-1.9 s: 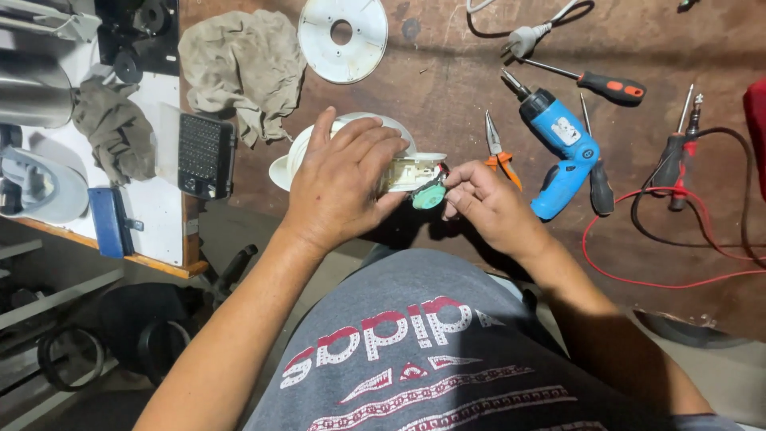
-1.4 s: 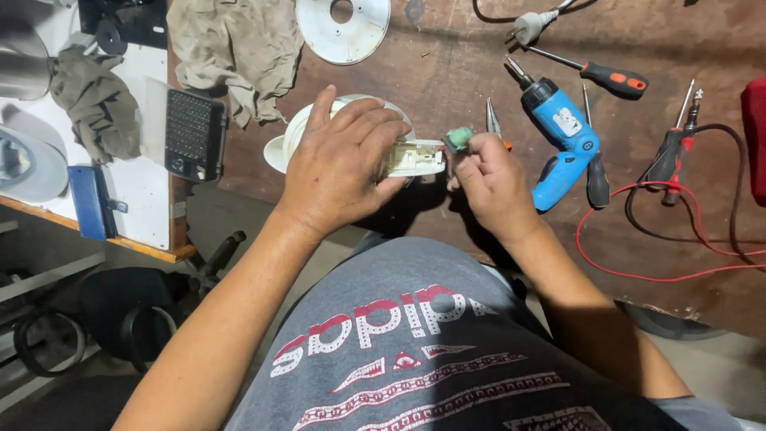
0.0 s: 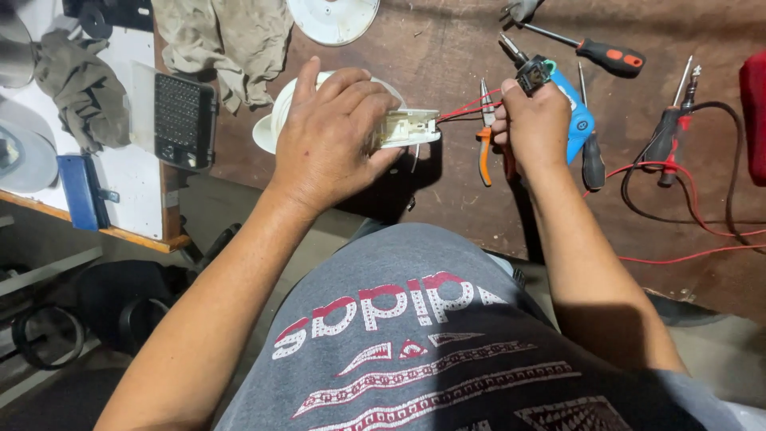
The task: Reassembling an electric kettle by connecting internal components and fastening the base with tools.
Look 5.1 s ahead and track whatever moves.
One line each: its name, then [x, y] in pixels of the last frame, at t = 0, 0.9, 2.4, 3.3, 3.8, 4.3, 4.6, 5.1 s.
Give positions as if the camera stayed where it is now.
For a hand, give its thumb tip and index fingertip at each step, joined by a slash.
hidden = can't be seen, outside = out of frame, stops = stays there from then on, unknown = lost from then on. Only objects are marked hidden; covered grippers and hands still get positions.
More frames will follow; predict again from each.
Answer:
white electric kettle body: [345, 120] [350, 125] [219, 135] [435, 68] [413, 92] [419, 131] [399, 146] [390, 149]
blue cordless screwdriver: [567, 110] [560, 116] [521, 103] stops
left hand: [397, 148]/[392, 103] [367, 180]/[352, 86] [186, 178]/[162, 162] [360, 122]/[351, 93] [317, 101]/[347, 57] [340, 144]/[352, 109] [323, 163]/[331, 123] [324, 184]/[317, 162]
right hand: [509, 82]/[506, 100] [546, 152]/[597, 125] [289, 145]/[303, 158] [327, 149]/[332, 102] [323, 168]/[316, 159] [364, 174]/[371, 152] [368, 168]/[383, 172] [341, 177]/[345, 157]

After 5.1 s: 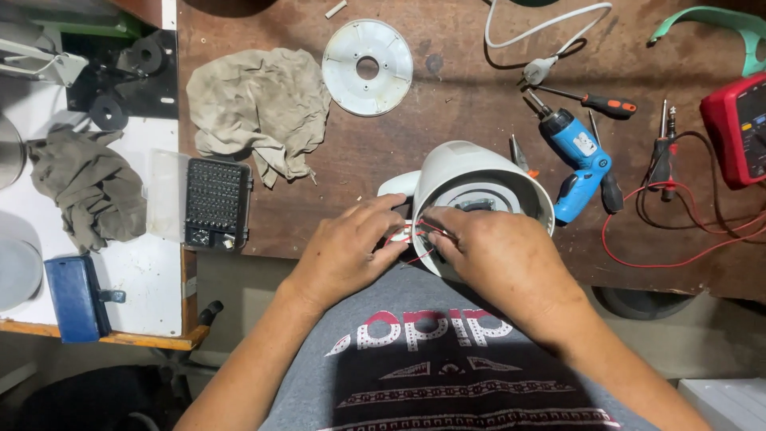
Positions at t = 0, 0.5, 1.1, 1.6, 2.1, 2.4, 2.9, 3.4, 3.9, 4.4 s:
white electric kettle body: [479, 204] [466, 202] [484, 194] [478, 190] [478, 194] [485, 190] [481, 184] [482, 174] [472, 178] [470, 197]
left hand: [406, 246]/[401, 226] [387, 238]/[360, 224] [404, 244]/[397, 242] [395, 233]/[393, 236] [396, 239]/[393, 243] [403, 240]/[401, 240] [409, 240]/[403, 239] [402, 222]/[396, 221] [400, 206]/[396, 209] [405, 230]/[401, 231]
right hand: [439, 237]/[432, 217] [420, 238]/[412, 222] [429, 224]/[433, 226] [439, 230]/[432, 226] [425, 239]/[422, 239] [433, 229]/[434, 231] [442, 231]/[442, 226] [461, 211]/[436, 198] [443, 197]/[442, 189] [434, 210]/[438, 202]

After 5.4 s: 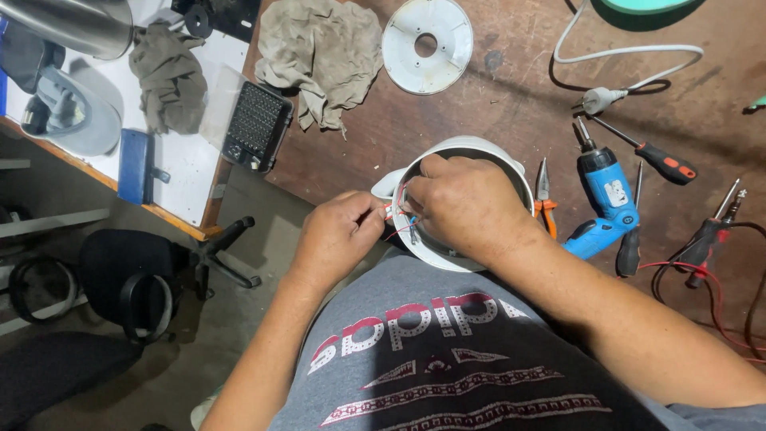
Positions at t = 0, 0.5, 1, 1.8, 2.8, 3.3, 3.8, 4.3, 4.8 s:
left hand: [379, 210]/[383, 214] [380, 212]/[375, 225] [382, 211]/[380, 223] [384, 214]/[385, 209] [376, 218]/[370, 229] [340, 229]/[349, 233] [377, 206]/[368, 225] [354, 204]/[349, 221] [369, 198]/[366, 206]
right hand: [419, 204]/[423, 201] [414, 207]/[417, 201] [413, 202]/[430, 203] [410, 208]/[413, 206] [408, 225]/[409, 220] [434, 219]/[431, 208] [422, 205]/[421, 201] [427, 219]/[421, 197] [450, 207]/[438, 190]

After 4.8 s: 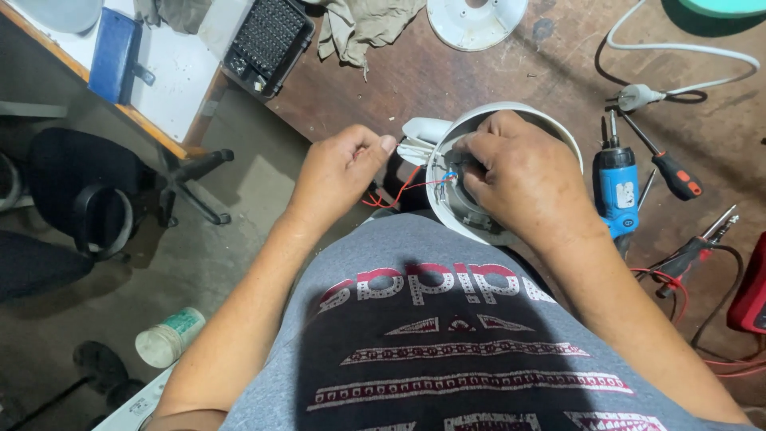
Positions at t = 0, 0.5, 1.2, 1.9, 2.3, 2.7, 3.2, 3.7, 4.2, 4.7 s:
white electric kettle body: [498, 171] [502, 171] [493, 169] [491, 167] [489, 164] [496, 168] [493, 169] [497, 166] [496, 167] [545, 160]
green and black switch with red wires: [375, 194] [387, 201] [384, 201] hidden hidden hidden hidden hidden hidden [369, 109]
left hand: [389, 144]/[381, 153] [414, 157]/[421, 159] [400, 152]/[406, 148] [405, 159]/[400, 163] [408, 161]/[411, 152] [419, 155]/[428, 151] [418, 155]/[425, 151] [419, 158]/[424, 153] [384, 152]/[381, 153] [332, 2]/outside
right hand: [472, 171]/[465, 150] [473, 164]/[468, 144] [457, 157]/[453, 146] [445, 155]/[445, 150] [439, 148]/[448, 145] [447, 155]/[452, 145] [449, 164]/[446, 157] [438, 162]/[438, 155] [447, 161]/[444, 151] [516, 128]/[515, 126]

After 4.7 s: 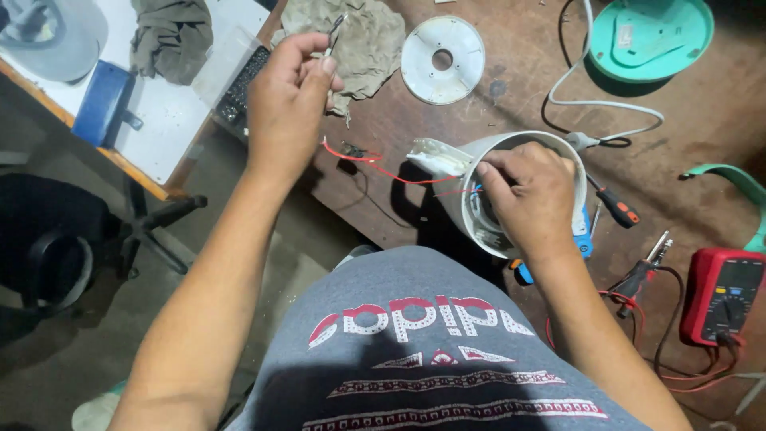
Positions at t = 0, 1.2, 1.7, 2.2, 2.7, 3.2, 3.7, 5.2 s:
white electric kettle body: [509, 192] [494, 178] [487, 173] [490, 184] [514, 184] [463, 176] [477, 193] [465, 175]
green and black switch with red wires: [353, 152] [421, 107] stops
left hand: [327, 62]/[332, 46] [424, 42]/[423, 12] [451, 147]/[449, 142] [449, 163]/[480, 125] [468, 169]/[488, 140] [497, 195]/[516, 173] [449, 226]/[475, 169] [450, 217]/[471, 105]
right hand: [482, 166]/[481, 164] [483, 154]/[482, 150] [450, 173]/[456, 150] [524, 153]/[515, 154] [612, 208]/[610, 202] [509, 248]/[519, 228] [508, 250]/[505, 237] [502, 218]/[464, 201]

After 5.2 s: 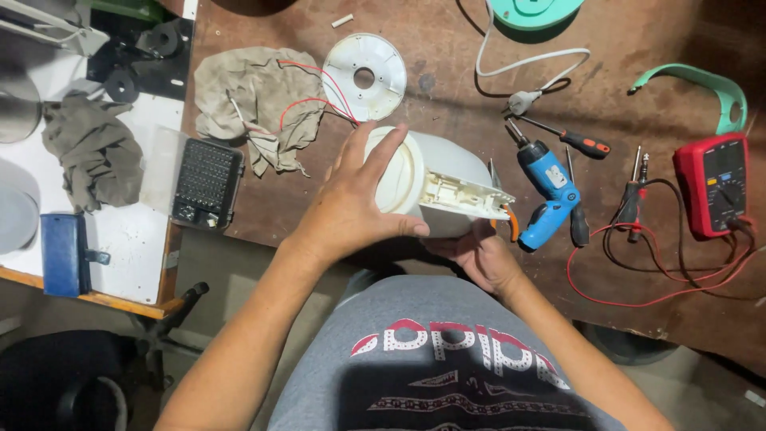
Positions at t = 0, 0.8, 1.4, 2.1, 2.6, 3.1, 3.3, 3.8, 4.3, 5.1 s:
white electric kettle body: [429, 186] [422, 177] [425, 175] [425, 172] [425, 174] [423, 169] [422, 168] [421, 167] [424, 169] [426, 174]
blue cordless screwdriver: [552, 182] [548, 182] [640, 273] [559, 274] [549, 263] [553, 259] [551, 262] [552, 266] [552, 276] [546, 302]
left hand: [431, 237]/[405, 125] [402, 207]/[401, 116] [411, 220]/[418, 129] [419, 219]/[433, 131] [412, 217]/[432, 137] [413, 215]/[433, 137] [411, 214]/[430, 135] [409, 213]/[428, 134] [411, 218]/[429, 139] [405, 214]/[430, 143]
right hand: [481, 208]/[439, 203] [530, 208]/[578, 197] [625, 321]/[633, 256] [562, 330]/[597, 270] [552, 311]/[589, 258] [557, 312]/[587, 259] [550, 314]/[586, 260] [551, 317]/[590, 265] [545, 328]/[579, 284] [556, 360]/[583, 287]

